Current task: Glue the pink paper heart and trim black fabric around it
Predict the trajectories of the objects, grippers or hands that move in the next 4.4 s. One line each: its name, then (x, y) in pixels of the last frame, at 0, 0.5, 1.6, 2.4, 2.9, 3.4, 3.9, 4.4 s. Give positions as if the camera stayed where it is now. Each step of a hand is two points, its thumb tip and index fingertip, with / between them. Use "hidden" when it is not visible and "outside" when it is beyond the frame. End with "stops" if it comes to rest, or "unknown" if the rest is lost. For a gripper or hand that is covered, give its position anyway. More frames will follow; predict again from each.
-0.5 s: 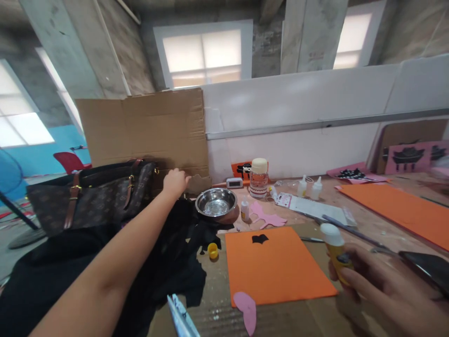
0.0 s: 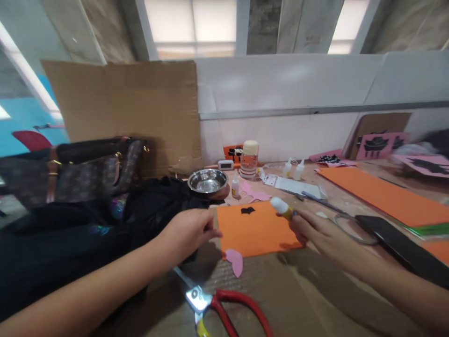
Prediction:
yellow glue stick: (284, 210) (257, 232) (285, 271) (281, 256) (280, 253) (291, 287) (283, 298) (279, 270)
pink paper heart: (235, 260) (241, 266) (242, 264) (249, 290) (256, 289) (265, 304) (262, 297) (263, 296)
left hand: (218, 233)/(208, 233) (229, 269)/(234, 272) (234, 299)/(233, 263) (231, 325)/(256, 290) outside/(250, 281) outside/(262, 330) (251, 332)/(244, 314) (245, 318)/(242, 324)
right hand: (288, 216)/(283, 224) (257, 235)/(253, 237) (277, 291)/(261, 256) (281, 275)/(261, 235) (273, 263)/(264, 240) (288, 322)/(262, 288) (281, 320)/(262, 281) (279, 273)/(273, 276)

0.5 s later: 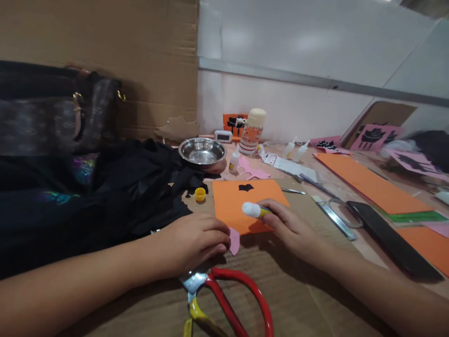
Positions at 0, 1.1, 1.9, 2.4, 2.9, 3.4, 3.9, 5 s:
yellow glue stick: (258, 212) (286, 252) (280, 236) (278, 232) (297, 271) (280, 276) (280, 251) (294, 252)
pink paper heart: (234, 241) (234, 238) (239, 261) (247, 262) (257, 277) (252, 269) stops
left hand: (226, 248)/(230, 249) (229, 275)/(229, 240) (224, 298)/(252, 267) (246, 317)/(247, 259) outside/(258, 307) (252, 313)/(240, 291) (245, 300)/(239, 302) (245, 306)/(242, 308)
right hand: (259, 215)/(252, 216) (277, 271)/(260, 235) (277, 252)/(262, 215) (271, 242)/(261, 219) (295, 308)/(261, 267) (277, 296)/(259, 259) (281, 255)/(272, 255) (289, 261)/(283, 245)

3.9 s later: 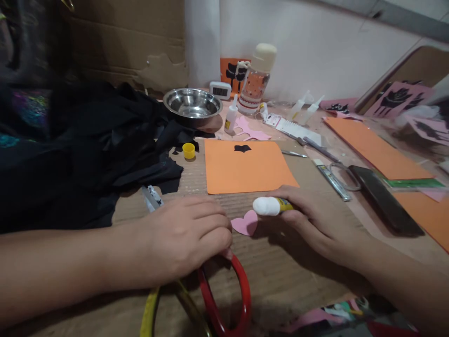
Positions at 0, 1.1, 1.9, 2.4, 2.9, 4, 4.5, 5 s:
yellow glue stick: (274, 206) (290, 206) (284, 216) (301, 214) (300, 206) (293, 206) (281, 211) (285, 227)
right hand: (275, 209)/(264, 210) (282, 214)/(278, 199) (271, 213)/(273, 215) (284, 214)/(286, 210) (283, 207)/(284, 202) (280, 205)/(281, 202) (268, 215)/(270, 212) (271, 223)/(273, 229)

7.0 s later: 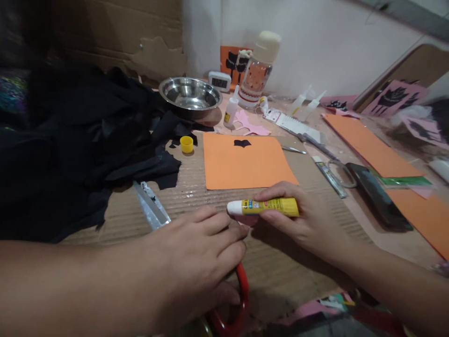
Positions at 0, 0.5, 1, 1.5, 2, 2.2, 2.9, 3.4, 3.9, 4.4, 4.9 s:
yellow glue stick: (263, 207) (269, 212) (286, 216) (270, 207) (276, 215) (269, 209) (264, 214) (266, 211) (277, 217) (278, 221) (281, 219)
left hand: (244, 294)/(239, 256) (244, 295)/(238, 256) (244, 297)/(239, 252) (248, 292)/(242, 254) (250, 290)/(242, 256) (247, 296)/(242, 257) (246, 298)/(242, 257) (248, 300)/(244, 254) (240, 253)/(232, 248) (229, 225)/(230, 221) (228, 226)/(228, 222)
right hand: (257, 211)/(255, 203) (265, 205)/(264, 207) (281, 202)/(284, 212) (264, 211)/(266, 205) (272, 208)/(272, 213) (262, 207)/(263, 206) (255, 218)/(255, 211) (259, 215)/(258, 210) (274, 210)/(273, 215) (277, 214)/(276, 222) (278, 211)/(279, 218)

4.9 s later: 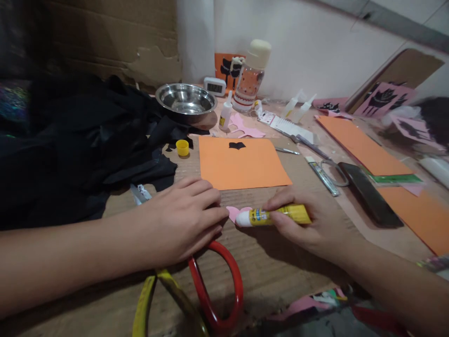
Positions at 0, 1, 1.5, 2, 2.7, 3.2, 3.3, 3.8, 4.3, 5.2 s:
yellow glue stick: (272, 216) (285, 217) (286, 218) (272, 217) (290, 202) (280, 200) (282, 196) (279, 209) (306, 196) (271, 202)
right hand: (269, 209)/(269, 216) (280, 209)/(281, 217) (280, 214)/(280, 222) (267, 211)/(265, 218) (283, 195)/(284, 202) (276, 191)/(277, 199) (279, 189)/(279, 195) (275, 201)/(275, 211) (297, 185)/(295, 190) (268, 195)/(269, 202)

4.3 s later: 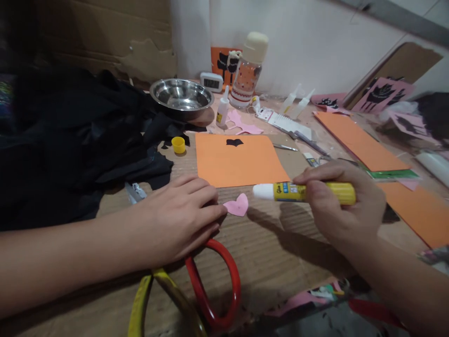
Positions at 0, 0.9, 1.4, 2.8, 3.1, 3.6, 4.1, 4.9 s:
yellow glue stick: (303, 192) (268, 199) (266, 202) (285, 182) (270, 190) (270, 193) (277, 195) (273, 204)
left hand: (219, 223)/(223, 218) (219, 222)/(222, 218) (220, 221)/(223, 218) (219, 222)/(223, 217) (219, 222)/(222, 218) (219, 222)/(224, 217) (218, 222)/(223, 217) (216, 215)/(220, 205)
right hand: (295, 181)/(292, 186) (265, 192)/(266, 199) (261, 196)/(258, 199) (281, 174)/(280, 180) (265, 184)/(264, 188) (267, 187)/(266, 189) (271, 189)/(271, 191) (268, 195)/(270, 200)

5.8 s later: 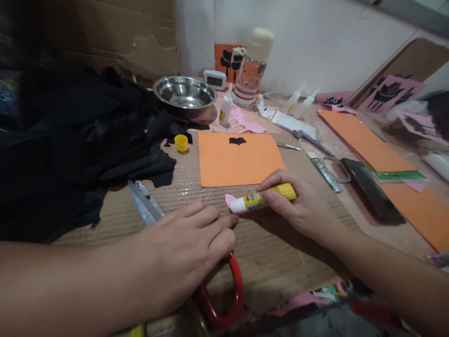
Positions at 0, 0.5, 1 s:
pink paper heart: (231, 201) (238, 208) (232, 199)
left hand: (208, 249)/(233, 242) (230, 251)/(230, 248) (233, 251)/(226, 248)
right hand: (257, 192)/(260, 194) (251, 196)/(250, 191) (256, 198)/(255, 199)

